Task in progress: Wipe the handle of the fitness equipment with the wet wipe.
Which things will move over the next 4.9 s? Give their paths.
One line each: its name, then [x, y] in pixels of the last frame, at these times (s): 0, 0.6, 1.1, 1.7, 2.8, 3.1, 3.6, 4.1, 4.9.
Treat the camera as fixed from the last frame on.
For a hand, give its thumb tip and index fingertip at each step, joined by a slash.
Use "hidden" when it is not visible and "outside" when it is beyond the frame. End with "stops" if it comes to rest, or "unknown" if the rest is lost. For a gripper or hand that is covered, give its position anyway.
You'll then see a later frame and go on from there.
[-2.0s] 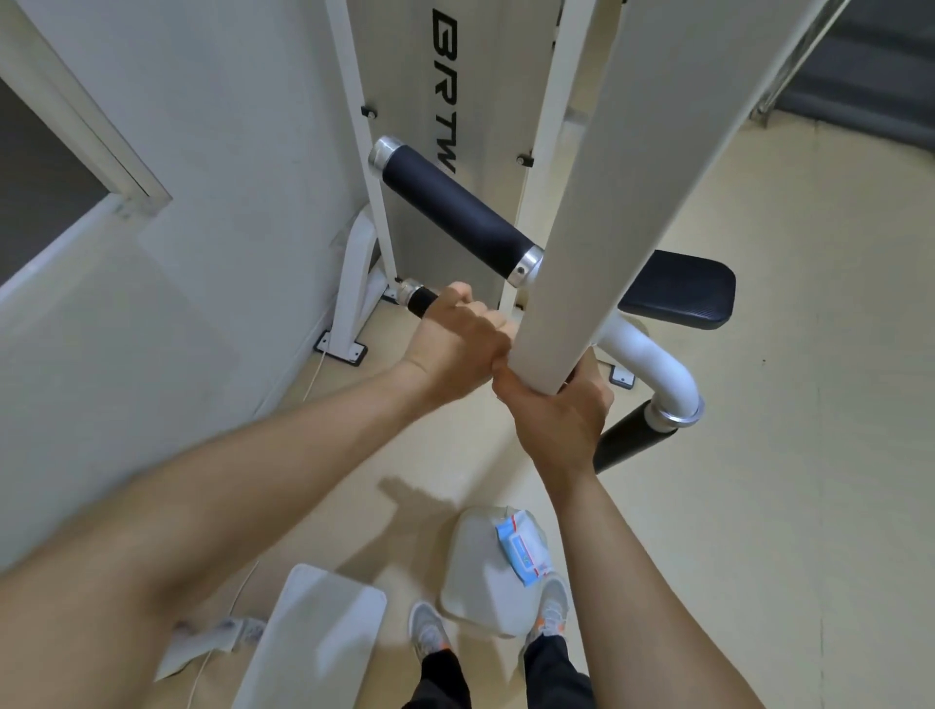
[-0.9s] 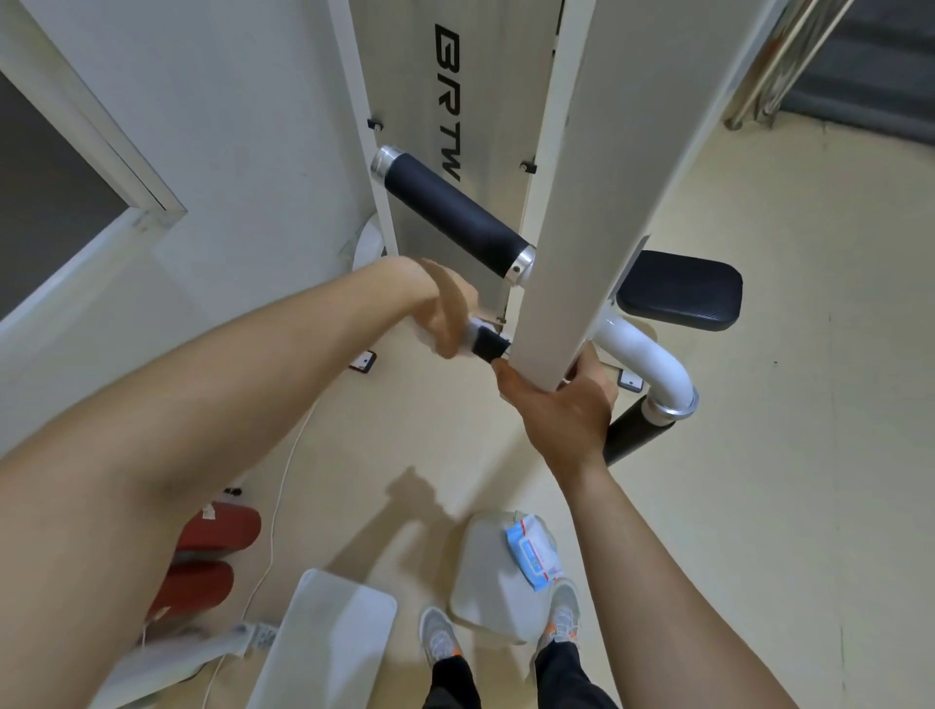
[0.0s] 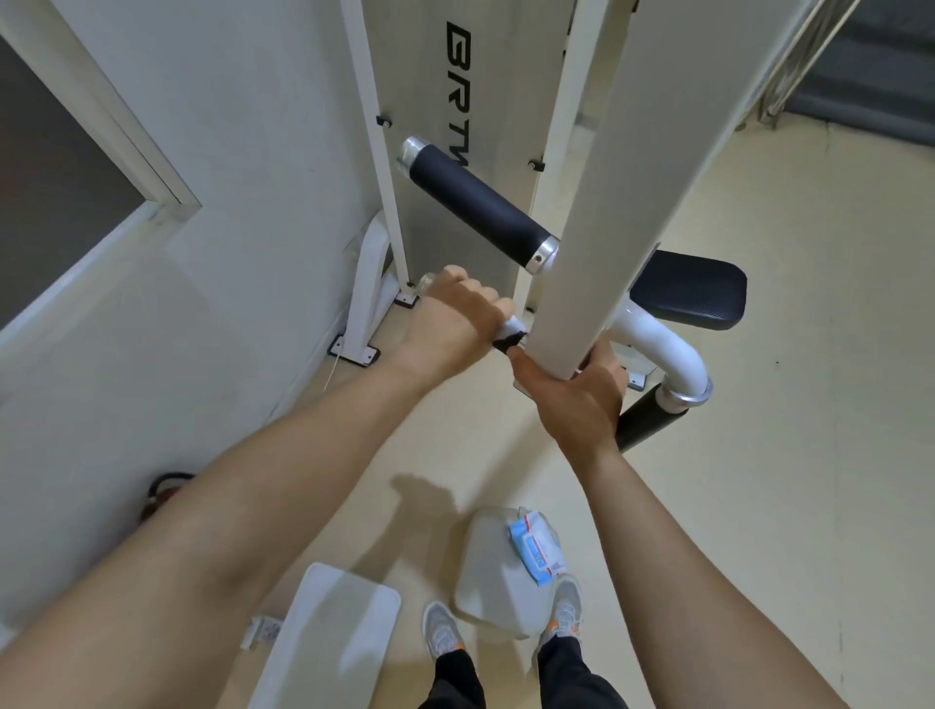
white wet wipe: [510, 326] [492, 312] [477, 306] [476, 312] [387, 232] [394, 200] [439, 194] [475, 215] [457, 238]
left hand: [470, 330]/[471, 336] [457, 322]/[459, 321] [458, 314]/[441, 308] [456, 315]/[464, 299] [334, 276]/[368, 222] [357, 249]/[337, 194] [433, 211]/[437, 213] [462, 239]/[515, 172] [474, 269]/[472, 240]
right hand: [513, 352]/[549, 344] [518, 351]/[554, 345] [510, 346]/[546, 340] [501, 345]/[543, 341] [457, 189]/[425, 160] [489, 152]/[446, 94] [489, 148]/[494, 138] [536, 255]/[678, 212] [559, 209]/[656, 218]

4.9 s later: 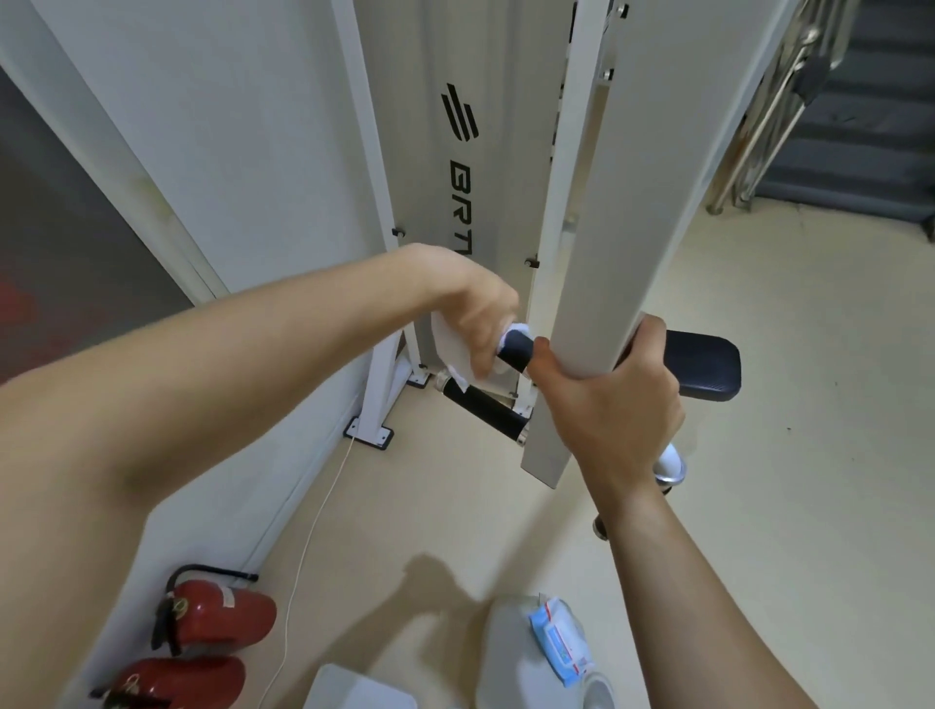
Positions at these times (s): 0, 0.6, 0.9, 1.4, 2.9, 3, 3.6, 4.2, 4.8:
white wet wipe: [465, 351] [475, 348] [491, 348] [518, 348] [501, 296] [510, 299] [502, 306] [493, 312] [500, 360]
left hand: [479, 375]/[477, 352] [474, 352]/[472, 334] [536, 352]/[524, 346] [504, 324]/[510, 332] [469, 281]/[473, 295] [480, 267]/[483, 291] [538, 316]/[534, 332] [468, 321]/[467, 310] [519, 354]/[513, 346]
right hand: [541, 338]/[617, 339] [551, 338]/[625, 336] [558, 338]/[630, 328] [550, 332]/[625, 326] [565, 319]/[638, 315] [567, 319]/[641, 316] [573, 324]/[641, 312] [559, 327]/[631, 324] [558, 327]/[633, 325]

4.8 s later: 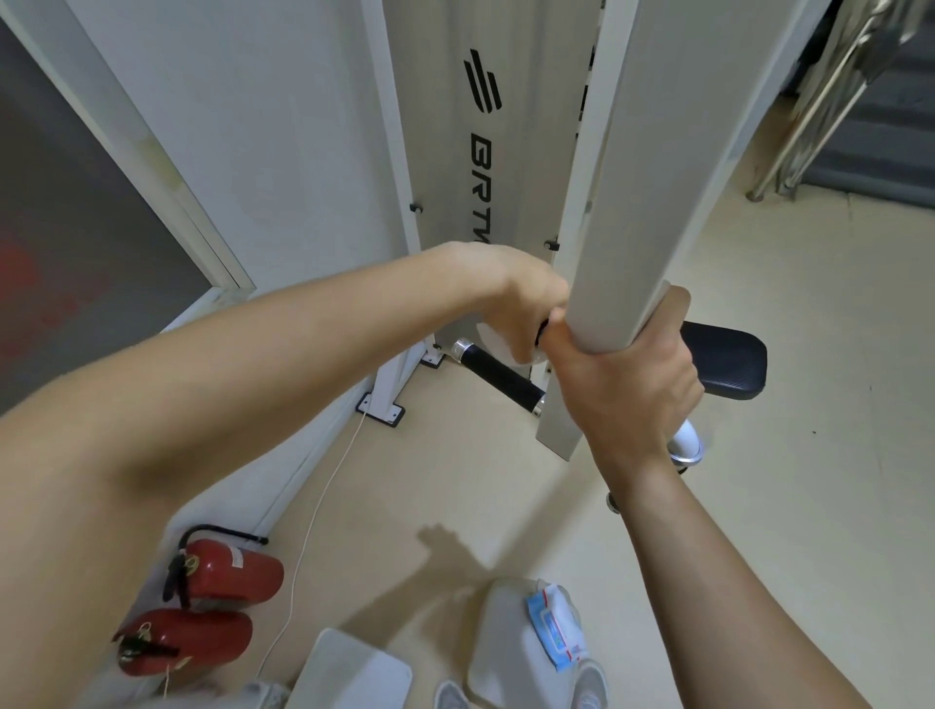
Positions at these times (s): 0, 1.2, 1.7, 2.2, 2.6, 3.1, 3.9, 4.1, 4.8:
white wet wipe: [500, 345] [510, 399] [852, 568] outside outside [898, 87] [752, 41] [747, 41] [752, 30]
left hand: [520, 341]/[514, 332] [500, 442]/[507, 450] [862, 611]/[819, 551] outside/[928, 399] outside [880, 97]/[886, 105] [736, 45]/[738, 36] [731, 37]/[733, 29] [741, 25]/[742, 18]
right hand: [559, 314]/[642, 315] [577, 366]/[602, 293] [883, 549]/[822, 539] outside outside [904, 51]/[929, 55] [755, 31]/[754, 26] [739, 19]/[739, 15] [750, 37]/[735, 25]

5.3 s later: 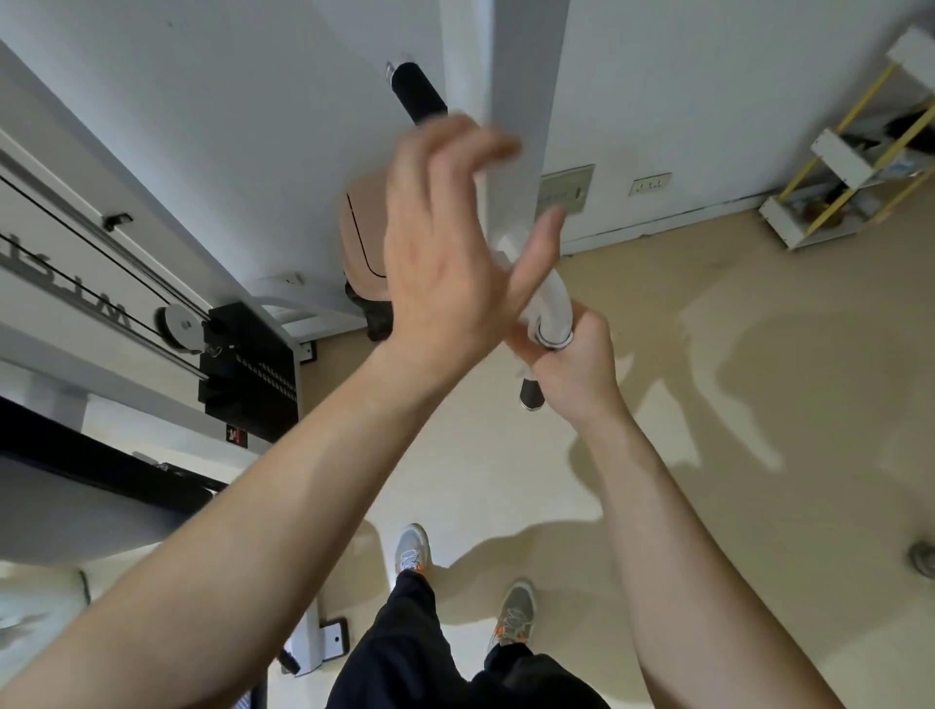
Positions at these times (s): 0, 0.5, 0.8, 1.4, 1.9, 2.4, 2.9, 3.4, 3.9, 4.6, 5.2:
white wet wipe: [526, 371] [527, 345] [528, 343] [529, 350] [527, 329] [532, 329] [536, 328] [525, 332] [548, 322] [536, 365] [444, 358]
left hand: [537, 196]/[487, 151] [555, 112]/[436, 56] [554, 119]/[441, 74] [549, 118]/[441, 81] [549, 121]/[441, 82] [553, 118]/[447, 84] [551, 118]/[450, 88] [546, 127]/[446, 93] [571, 112]/[469, 79] [570, 109]/[471, 81] [409, 252]/[416, 252]
right hand: [502, 325]/[533, 344] [508, 348]/[528, 370] [514, 342]/[533, 369] [513, 354]/[529, 379] [516, 341]/[541, 367] [528, 314]/[554, 343] [523, 335]/[544, 359] [504, 353]/[540, 359] [523, 332]/[553, 351] [515, 364]/[530, 376] [446, 342]/[424, 344]

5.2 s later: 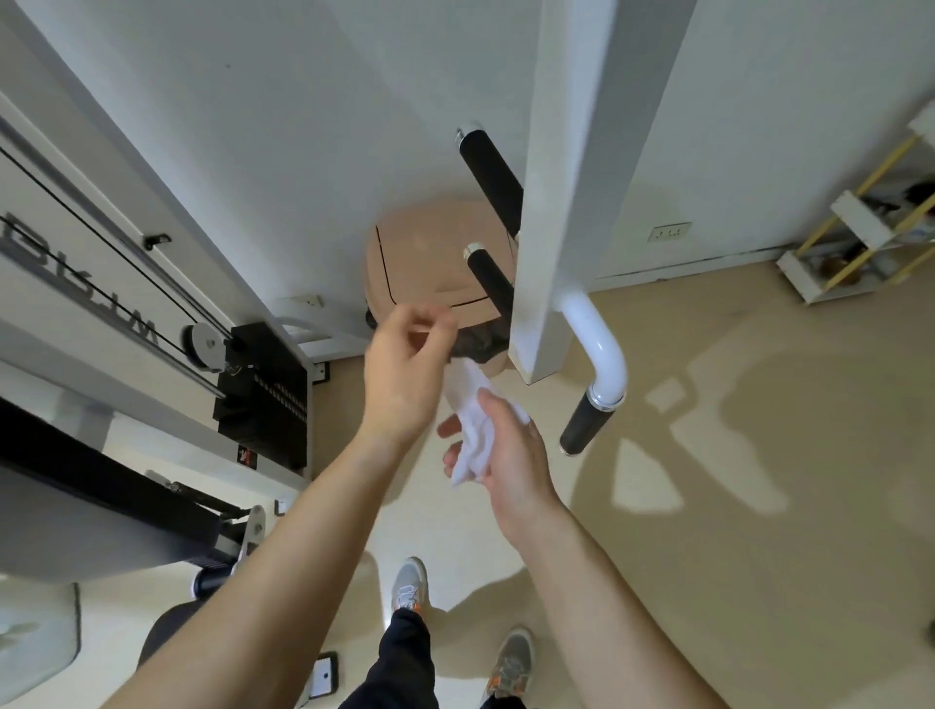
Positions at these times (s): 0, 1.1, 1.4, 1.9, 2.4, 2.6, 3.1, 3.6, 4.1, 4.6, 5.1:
white wet wipe: [475, 417] [366, 247] [400, 220] [482, 194] [513, 227] [517, 248] [500, 212] [521, 245] [504, 187] [492, 255] [504, 238]
left hand: [451, 314]/[457, 315] [377, 202]/[375, 215] [474, 100]/[467, 113] [498, 119]/[549, 119] [496, 216]/[480, 205] [510, 224]/[496, 211] [489, 211]/[472, 180] [513, 210]/[502, 222] [480, 166]/[474, 167] [507, 230]/[498, 212] [497, 216]/[486, 208]
right hand: [478, 401]/[456, 401] [385, 309]/[376, 251] [401, 268]/[407, 272] [440, 261]/[496, 207] [513, 167]/[595, 176] [520, 180]/[605, 183] [520, 179]/[601, 187] [528, 179]/[605, 188] [524, 181]/[600, 186] [516, 183]/[595, 193] [511, 195]/[591, 207]

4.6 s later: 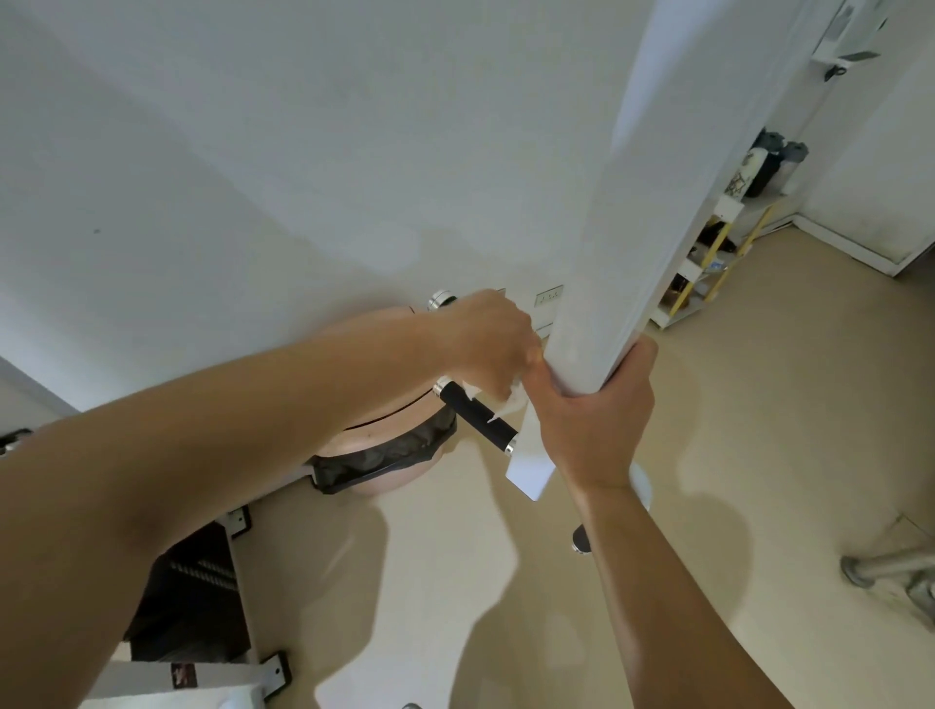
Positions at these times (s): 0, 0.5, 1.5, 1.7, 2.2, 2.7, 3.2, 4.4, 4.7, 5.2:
white wet wipe: [494, 402] [504, 388] [487, 370] [483, 367] [508, 391] [492, 365] [459, 335] [497, 371] [425, 318] [400, 468]
left hand: [500, 376]/[490, 365] [489, 367]/[484, 367] [499, 393]/[488, 386] [451, 356]/[441, 353] [484, 382]/[473, 377] [480, 344]/[468, 356] [446, 323]/[441, 326] [492, 356]/[471, 358] [412, 316]/[418, 318] [422, 445]/[436, 447]
right hand: [528, 354]/[598, 354] [531, 369]/[603, 368] [529, 376]/[598, 375] [526, 367]/[598, 369] [530, 368]/[600, 364] [534, 361]/[601, 361] [530, 365]/[601, 366] [527, 363]/[597, 362] [527, 368]/[599, 371] [440, 508]/[449, 474]

